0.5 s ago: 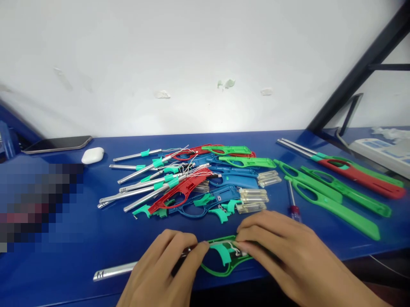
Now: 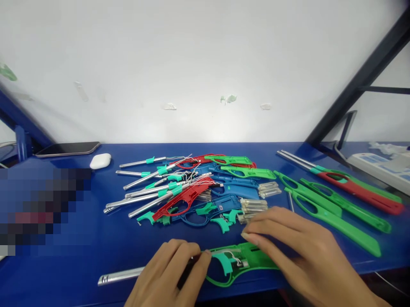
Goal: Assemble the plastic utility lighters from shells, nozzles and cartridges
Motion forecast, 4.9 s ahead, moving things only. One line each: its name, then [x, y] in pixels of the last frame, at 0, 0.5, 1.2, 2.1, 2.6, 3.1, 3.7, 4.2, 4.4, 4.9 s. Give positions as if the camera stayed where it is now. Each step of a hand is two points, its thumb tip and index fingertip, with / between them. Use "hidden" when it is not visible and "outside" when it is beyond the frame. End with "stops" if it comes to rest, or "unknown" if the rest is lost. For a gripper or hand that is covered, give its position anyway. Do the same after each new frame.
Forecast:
clear gas cartridge: hidden hidden hidden [207, 189] [206, 175] [200, 181] [198, 183] [197, 189] [195, 191] [190, 197]
red lighter shell: [186, 197] [186, 197] [187, 190] [192, 183] stops
right hand: [249, 235]/[243, 240] [251, 187]/[238, 195] [202, 199]/[207, 197] [218, 184]/[224, 188] [209, 183]/[214, 183] [207, 183]/[202, 183] [210, 180]/[198, 182] [222, 181]/[198, 184] [230, 182]/[197, 183] [218, 189]/[194, 185]

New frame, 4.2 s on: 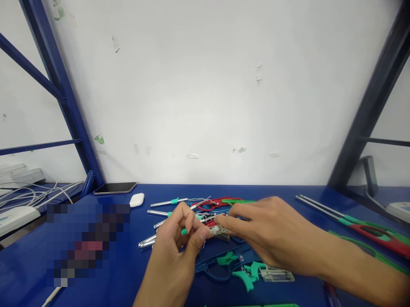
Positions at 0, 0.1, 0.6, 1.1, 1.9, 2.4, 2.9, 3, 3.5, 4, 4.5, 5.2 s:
clear gas cartridge: [220, 230] [218, 232] [215, 238] [241, 200] [291, 299] outside outside outside outside outside outside outside
left hand: [205, 220]/[189, 236] [205, 221]/[187, 240] [207, 228]/[185, 247] [232, 249]/[233, 259] [247, 301]/[261, 303] [242, 305]/[260, 305] [249, 299]/[262, 306] [251, 300]/outside [251, 303]/outside [246, 300]/outside [245, 302]/outside outside
right hand: [241, 225]/[220, 226] [247, 227]/[219, 225] [237, 232]/[217, 227] [256, 206]/[243, 202] [291, 300]/[283, 301] [288, 306]/[277, 302] outside/[278, 304] [285, 306]/[278, 304] outside/[277, 304] outside/[276, 303] outside/[276, 302] outside/[274, 303]

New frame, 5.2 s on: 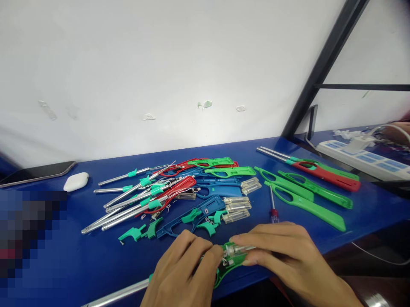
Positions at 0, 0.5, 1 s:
right hand: [242, 260]/[230, 244] [243, 246]/[234, 240] [243, 252]/[230, 242]

